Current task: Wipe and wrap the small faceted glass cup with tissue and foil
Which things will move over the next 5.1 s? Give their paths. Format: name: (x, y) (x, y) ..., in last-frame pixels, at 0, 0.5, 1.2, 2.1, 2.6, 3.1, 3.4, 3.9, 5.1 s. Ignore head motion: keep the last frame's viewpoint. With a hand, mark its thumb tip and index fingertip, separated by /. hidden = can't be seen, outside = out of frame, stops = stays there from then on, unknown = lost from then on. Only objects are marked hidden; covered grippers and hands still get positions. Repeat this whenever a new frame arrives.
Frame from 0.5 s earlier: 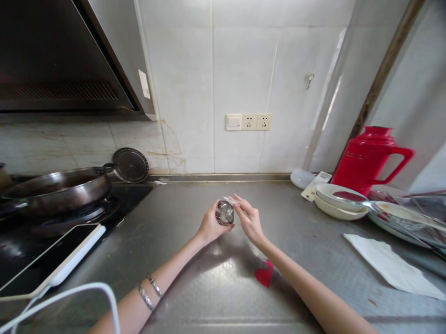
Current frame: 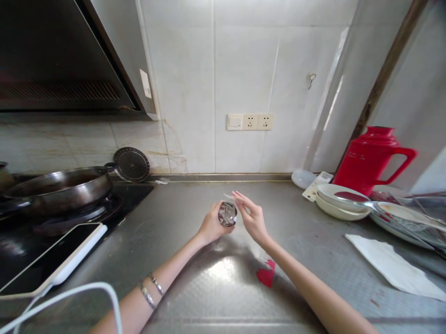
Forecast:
small faceted glass cup: (227, 214) (227, 217) (226, 213) (228, 211) (226, 207) (224, 208) (223, 209) (226, 205) (224, 210)
small folded white tissue: (229, 197) (224, 205) (226, 202) (233, 200) (218, 214) (220, 212) (226, 205) (222, 210) (232, 201)
left hand: (233, 228)/(228, 203) (232, 227)/(230, 205) (236, 225)/(230, 206) (239, 227)/(233, 205) (236, 225)/(230, 213) unknown
right hand: (237, 203)/(229, 198) (235, 212)/(223, 208) (237, 212)/(226, 205) (239, 205)/(231, 200) (231, 222)/(217, 219) (232, 220)/(219, 216) (236, 215)/(226, 209) (234, 218)/(222, 213) (226, 213)/(225, 203)

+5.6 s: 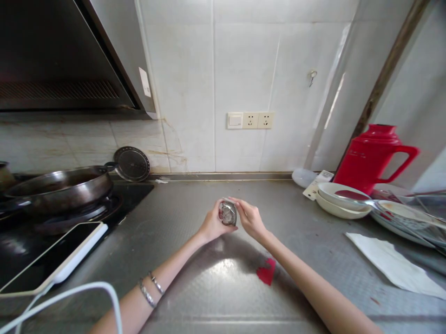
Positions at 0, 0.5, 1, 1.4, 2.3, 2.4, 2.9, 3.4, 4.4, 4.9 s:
small faceted glass cup: (228, 213) (228, 215) (228, 215) (224, 206) (226, 212) (226, 212) (223, 207) (223, 204) (228, 212) (227, 210)
small folded white tissue: (228, 199) (230, 203) (230, 204) (220, 212) (229, 203) (229, 201) (224, 209) (221, 212) (232, 198) (237, 196)
right hand: (236, 204)/(227, 201) (234, 206)/(227, 204) (235, 206)/(228, 203) (227, 222)/(219, 220) (235, 212)/(227, 206) (237, 209)/(229, 204) (232, 218)/(222, 214) (230, 220)/(220, 215) (232, 201)/(226, 206) (240, 196)/(237, 202)

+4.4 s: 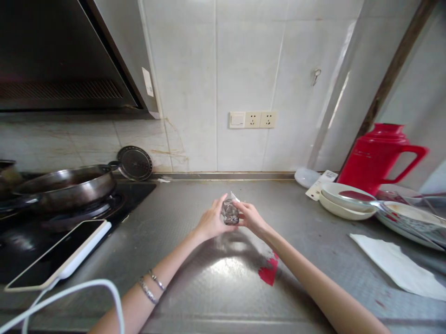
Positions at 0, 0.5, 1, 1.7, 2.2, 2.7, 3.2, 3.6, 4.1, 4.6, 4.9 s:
small folded white tissue: (234, 198) (239, 196) (229, 200) (229, 201) (228, 200) (234, 199) (232, 201) (228, 200) (225, 211) (229, 199) (237, 197)
left hand: (237, 229)/(227, 195) (239, 225)/(229, 200) (237, 223)/(230, 203) (237, 228)/(232, 205) (240, 224)/(234, 206) (240, 224)/(235, 206) (238, 224)/(235, 211) (237, 219)/(232, 210) (236, 216)/(231, 211) (233, 207)/(230, 210) (231, 207)/(227, 210)
right hand: (234, 200)/(227, 205) (242, 195)/(239, 202) (237, 205)/(230, 202) (238, 206)/(230, 203) (237, 207)/(229, 203) (240, 203)/(234, 202) (238, 204)/(232, 205) (236, 207)/(228, 204) (234, 209)/(227, 210) (236, 207)/(229, 202) (243, 197)/(237, 200)

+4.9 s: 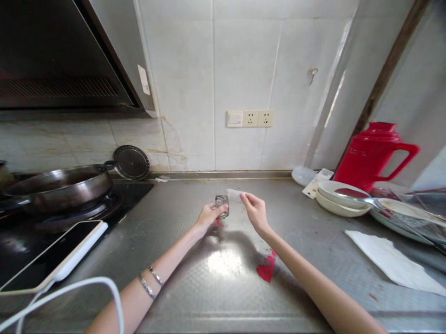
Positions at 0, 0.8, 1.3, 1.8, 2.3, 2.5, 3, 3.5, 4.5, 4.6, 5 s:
small faceted glass cup: (222, 206) (231, 202) (226, 210) (226, 214) (228, 213) (230, 214) (225, 215) (229, 209) stops
small folded white tissue: (235, 196) (235, 193) (232, 197) (223, 203) (225, 202) (234, 201) (221, 203) (237, 193) (225, 204) (228, 200) (227, 199)
left hand: (229, 206)/(226, 209) (232, 216)/(222, 195) (238, 225)/(225, 201) (237, 227)/(228, 205) (238, 227)/(228, 204) (241, 230)/(229, 205) (239, 223)/(234, 208) (242, 221)/(232, 210) (239, 222)/(230, 209) stops
right hand: (241, 196)/(235, 199) (227, 210)/(230, 192) (234, 199)/(226, 199) (232, 212)/(223, 208) (235, 208)/(225, 206) (236, 202)/(228, 203) (233, 215)/(220, 208) (243, 195)/(235, 192) (234, 210)/(226, 205) (235, 205)/(228, 202) (235, 207)/(227, 202)

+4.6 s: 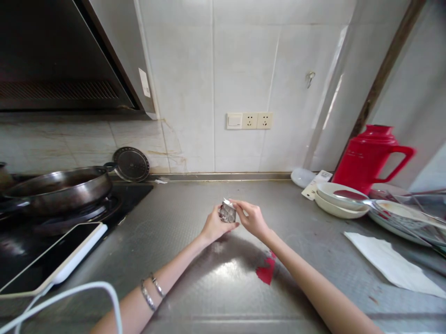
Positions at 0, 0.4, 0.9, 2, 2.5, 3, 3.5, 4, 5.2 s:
small folded white tissue: (227, 201) (227, 200) (225, 201) (230, 199) (223, 197) (222, 199) (223, 202) (214, 214) (220, 207)
left hand: (238, 224)/(228, 209) (238, 223)/(228, 210) (235, 221)/(226, 211) (241, 220)/(234, 215) (228, 206)/(235, 215) (218, 198)/(232, 217) (218, 200)/(231, 220) (209, 198)/(227, 214) unknown
right hand: (235, 207)/(228, 203) (235, 209)/(226, 203) (235, 207)/(227, 203) (239, 197)/(231, 199) (227, 215)/(224, 196) (222, 225)/(222, 197) (231, 212)/(221, 202) (225, 226)/(208, 218) (231, 213)/(221, 210)

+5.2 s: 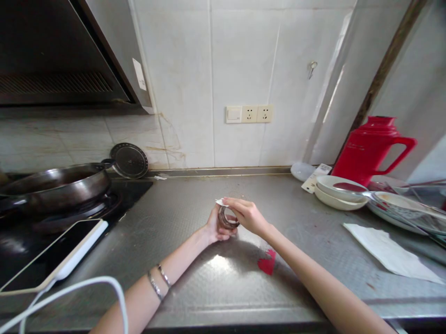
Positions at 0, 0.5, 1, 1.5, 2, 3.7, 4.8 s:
small faceted glass cup: hidden (225, 209) (216, 204) (213, 201) (222, 203) (225, 206) (229, 219)
small folded white tissue: (221, 201) (227, 196) (225, 198) (220, 206) (215, 213) (221, 206) (224, 202)
right hand: (232, 207)/(222, 204) (235, 201)/(228, 198) (233, 208)/(225, 201) (229, 220)/(218, 213) (227, 226)/(214, 219) (224, 225)/(215, 217) (231, 213)/(222, 208)

